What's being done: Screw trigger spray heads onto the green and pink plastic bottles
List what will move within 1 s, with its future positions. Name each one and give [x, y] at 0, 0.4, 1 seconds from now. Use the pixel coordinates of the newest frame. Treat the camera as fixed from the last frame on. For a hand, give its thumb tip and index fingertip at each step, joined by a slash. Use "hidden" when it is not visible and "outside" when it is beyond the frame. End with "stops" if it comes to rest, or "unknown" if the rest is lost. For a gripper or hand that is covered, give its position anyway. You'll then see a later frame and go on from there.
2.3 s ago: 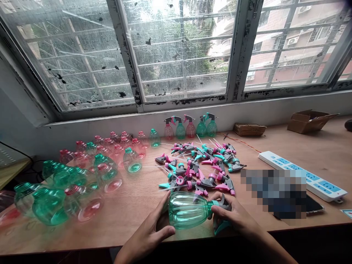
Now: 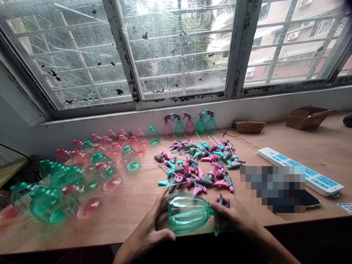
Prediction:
right hand: [209, 202]/[216, 216] [210, 203]/[214, 213] [208, 211]/[212, 208]

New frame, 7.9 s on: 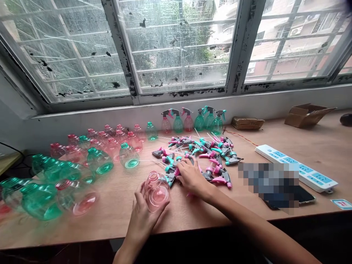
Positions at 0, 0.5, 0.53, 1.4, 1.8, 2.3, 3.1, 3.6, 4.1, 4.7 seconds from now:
pink plastic bottle: hidden [159, 194] [159, 193] [163, 199] [155, 203] [164, 212] [180, 209] [179, 210] [181, 203] [181, 205]
pink and grey spray head: [180, 172] [184, 177] [185, 176] [242, 226] [233, 213] [207, 224] [217, 209] [214, 209] [216, 206] [216, 207]
right hand: [176, 176]/[174, 172] [182, 180]/[179, 166] [183, 181]/[180, 166] [236, 222]/[223, 201] [228, 205]/[221, 193] [197, 210]/[197, 217] [207, 199]/[204, 201] [202, 208]/[203, 202] stops

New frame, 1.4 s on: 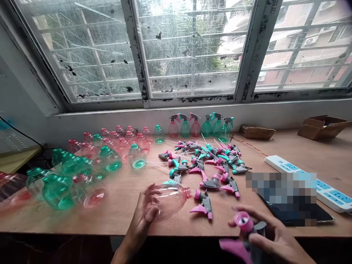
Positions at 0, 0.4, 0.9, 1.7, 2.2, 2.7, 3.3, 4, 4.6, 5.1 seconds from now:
pink plastic bottle: [168, 201] [159, 204] [168, 214] [185, 213] [183, 214] [185, 207] [185, 209] [187, 205] stops
pink and grey spray head: [249, 236] [239, 221] [212, 230] [222, 216] [219, 216] [221, 213] [222, 214] [223, 211] stops
left hand: [155, 203]/[155, 186] [143, 195]/[152, 187] [155, 203]/[160, 190] [181, 232]/[177, 190] [182, 234]/[177, 191] [182, 229]/[173, 185] [180, 231]/[173, 188] [179, 226]/[172, 186] [179, 226]/[171, 188] [178, 224]/[170, 185]
right hand: [243, 230]/[229, 208] [234, 212]/[227, 200] [203, 213]/[201, 222] [213, 204]/[209, 207] [207, 213]/[208, 207] [207, 213]/[210, 208] [209, 214]/[209, 206] [210, 211]/[210, 205] stops

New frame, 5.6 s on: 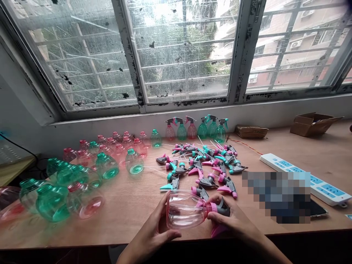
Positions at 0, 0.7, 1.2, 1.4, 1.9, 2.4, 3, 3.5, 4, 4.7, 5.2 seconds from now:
left hand: [179, 233]/[172, 191] [180, 230]/[166, 186] [178, 230]/[170, 189] [177, 227]/[169, 189] [180, 233]/[171, 190] [178, 226]/[169, 188] [181, 234]/[170, 189] [178, 226]/[169, 189] [178, 231]/[170, 190] [178, 234]/[169, 191] [180, 242]/[170, 190]

